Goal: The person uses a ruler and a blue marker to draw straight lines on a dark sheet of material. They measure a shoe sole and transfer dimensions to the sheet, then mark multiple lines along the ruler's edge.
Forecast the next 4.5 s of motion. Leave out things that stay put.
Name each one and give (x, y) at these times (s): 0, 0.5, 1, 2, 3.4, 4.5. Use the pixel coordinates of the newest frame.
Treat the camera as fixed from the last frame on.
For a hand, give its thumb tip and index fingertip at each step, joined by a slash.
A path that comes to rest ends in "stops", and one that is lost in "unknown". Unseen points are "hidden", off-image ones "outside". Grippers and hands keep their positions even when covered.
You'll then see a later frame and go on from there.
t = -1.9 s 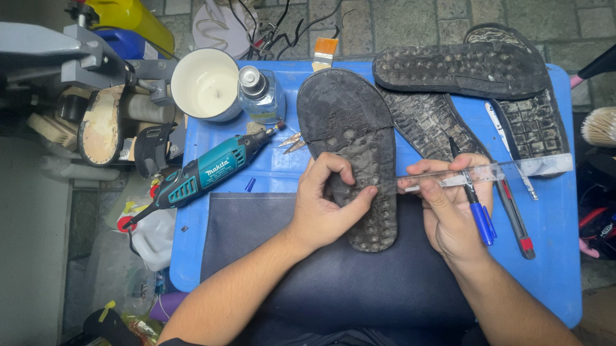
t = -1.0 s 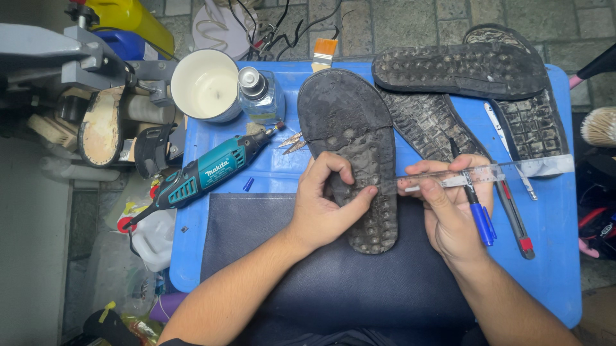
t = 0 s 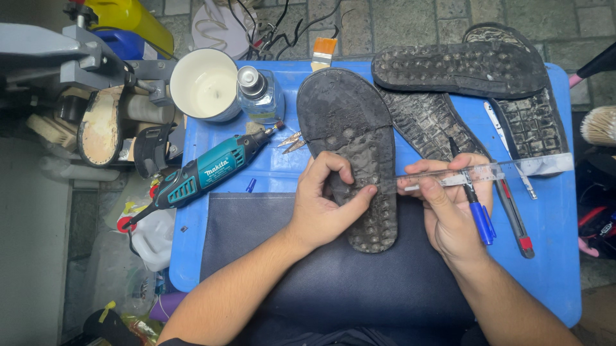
dark studded shoe sole: (354, 154) (354, 154) (354, 154) (349, 159) (303, 151) (303, 151)
clear plastic ruler: (485, 173) (483, 173) (482, 173) (501, 169) (336, 246) (376, 224)
black marker with blue cap: (472, 192) (471, 192) (470, 192) (490, 189) (442, 269) (490, 252)
left hand: (371, 190)/(346, 180) (370, 190)/(349, 178) (370, 190)/(351, 171) (351, 182)/(336, 140) (334, 252)/(345, 233) (389, 240)/(416, 221)
right hand: (428, 180)/(452, 162) (428, 179)/(451, 161) (429, 179)/(451, 161) (454, 169)/(475, 154) (409, 250)/(424, 257) (454, 245)/(469, 241)

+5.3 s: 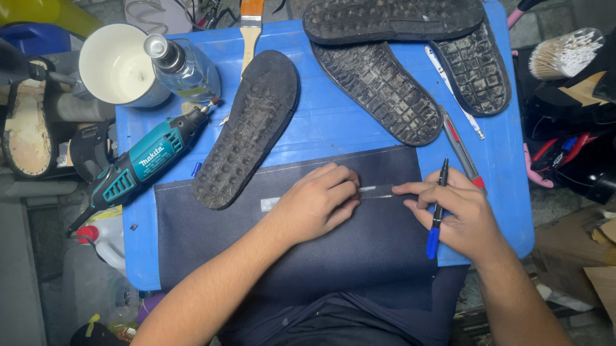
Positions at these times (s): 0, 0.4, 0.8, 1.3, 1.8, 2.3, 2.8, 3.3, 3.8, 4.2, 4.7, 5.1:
clear plastic ruler: (328, 198) (327, 199) (328, 198) (327, 197) (327, 196) (326, 197) (327, 199) (326, 199) (327, 199) (326, 199) (327, 198) (318, 189)
black marker with blue cap: (438, 210) (438, 210) (439, 209) (462, 214) (458, 205) (453, 209) (450, 211) (451, 211) (451, 212) (450, 211) (463, 219) (432, 227)
left hand: (356, 206)/(353, 197) (354, 207)/(360, 198) (354, 208)/(362, 198) (354, 208)/(363, 198) (352, 210)/(366, 196) (352, 212)/(367, 198) (353, 211)/(365, 201) (354, 211)/(365, 201) (354, 211)/(365, 200) (352, 211)/(365, 200) (353, 209)/(363, 193) (343, 195)/(348, 173)
right hand: (406, 207)/(419, 209) (407, 208)/(420, 211) (406, 208)/(420, 211) (428, 205)/(427, 195) (414, 203)/(409, 189) (409, 205)/(406, 194) (408, 207)/(404, 196) (408, 207)/(405, 197) (408, 208)/(405, 197) (407, 207)/(405, 196) (414, 201)/(413, 191) (394, 216)/(401, 191)

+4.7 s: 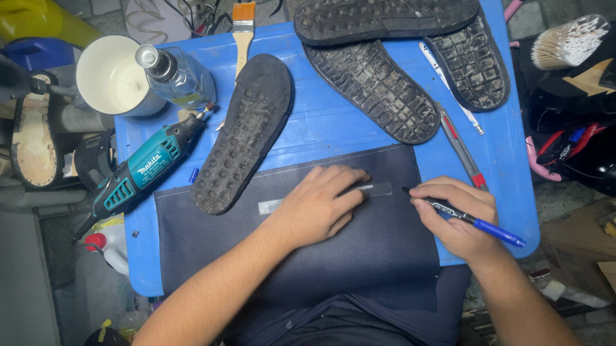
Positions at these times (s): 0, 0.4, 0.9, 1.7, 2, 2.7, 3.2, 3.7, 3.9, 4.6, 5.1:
clear plastic ruler: (325, 198) (316, 190) (329, 159) (331, 156) (329, 158) (327, 158) (326, 158) (327, 157) (326, 158) (330, 156) (327, 164)
black marker with blue cap: (463, 216) (432, 225) (431, 235) (451, 251) (466, 170) (459, 163) (455, 163) (449, 166) (444, 167) (453, 171) (454, 174)
left hand: (352, 208)/(361, 192) (341, 194)/(345, 172) (360, 164)/(364, 154) (364, 165)/(372, 154) (357, 168)/(369, 155) (358, 168)/(372, 154) (357, 171)/(372, 154) (360, 167)/(373, 149) (359, 167)/(371, 145) (354, 162)/(366, 145) (366, 165)/(369, 150)
right hand: (413, 198)/(412, 189) (394, 215)/(399, 189) (391, 224)/(396, 198) (411, 233)/(407, 214) (426, 167)/(419, 157) (416, 161)/(414, 153) (414, 160)/(411, 152) (409, 155)/(401, 143) (406, 156)/(399, 143) (415, 158)/(409, 143) (418, 159)/(411, 143)

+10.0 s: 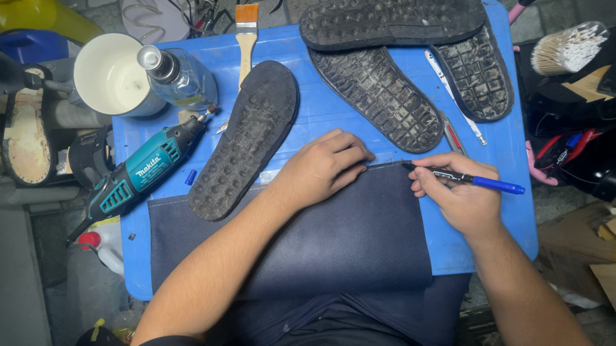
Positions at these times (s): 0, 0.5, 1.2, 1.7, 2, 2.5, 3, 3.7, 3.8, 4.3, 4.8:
clear plastic ruler: (327, 167) (322, 167) (323, 166) (324, 164) (306, 157) (240, 223) (217, 221) (221, 211) (221, 210) stops
black marker with blue cap: (462, 178) (455, 178) (457, 179) (447, 215) (457, 225) (512, 211) (332, 328) (382, 266) (373, 228) (345, 177) (341, 177)
dark navy leather sheet: (289, 246) (289, 246) (289, 246) (289, 246) (289, 249) (321, 246) (321, 250) (329, 250) stops
left hand: (363, 172)/(368, 160) (356, 170)/(361, 156) (356, 168)/(363, 153) (342, 164)/(353, 151) (312, 161)/(312, 146) (266, 217)/(260, 200) (248, 215)/(245, 197) (247, 219)/(251, 203) (246, 219)/(251, 203) (245, 216)/(248, 200) (244, 215)/(245, 200)
right hand: (418, 170)/(415, 161) (412, 172)/(409, 162) (414, 173)/(411, 162) (420, 190)/(420, 177) (408, 204)/(428, 188) (451, 198)/(473, 178) (320, 320)/(318, 307) (352, 259)/(345, 252) (343, 224)/(328, 212) (315, 166)/(310, 151) (307, 177)/(307, 165)

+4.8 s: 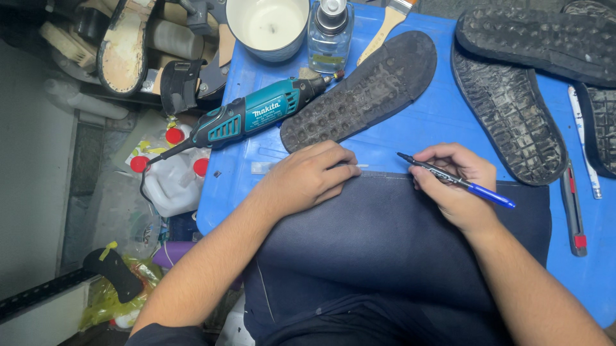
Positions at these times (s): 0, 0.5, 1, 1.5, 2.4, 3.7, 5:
clear plastic ruler: (321, 169) (322, 169) (321, 170) (321, 169) (321, 169) (373, 180) (455, 180)
black marker with blue cap: (456, 180) (459, 172) (441, 183) (439, 184) (431, 188) (576, 260) (570, 210)
left hand: (345, 185)/(355, 171) (345, 185)/(356, 171) (344, 186)/(356, 170) (343, 185)/(354, 170) (341, 186)/(356, 171) (399, 191)/(411, 182) (485, 198)/(497, 187)
right hand: (417, 169)/(419, 157) (416, 172)/(414, 166) (402, 182)/(401, 173) (400, 183)/(400, 174) (393, 187)/(392, 179) (543, 227)/(552, 215) (561, 192)/(565, 181)

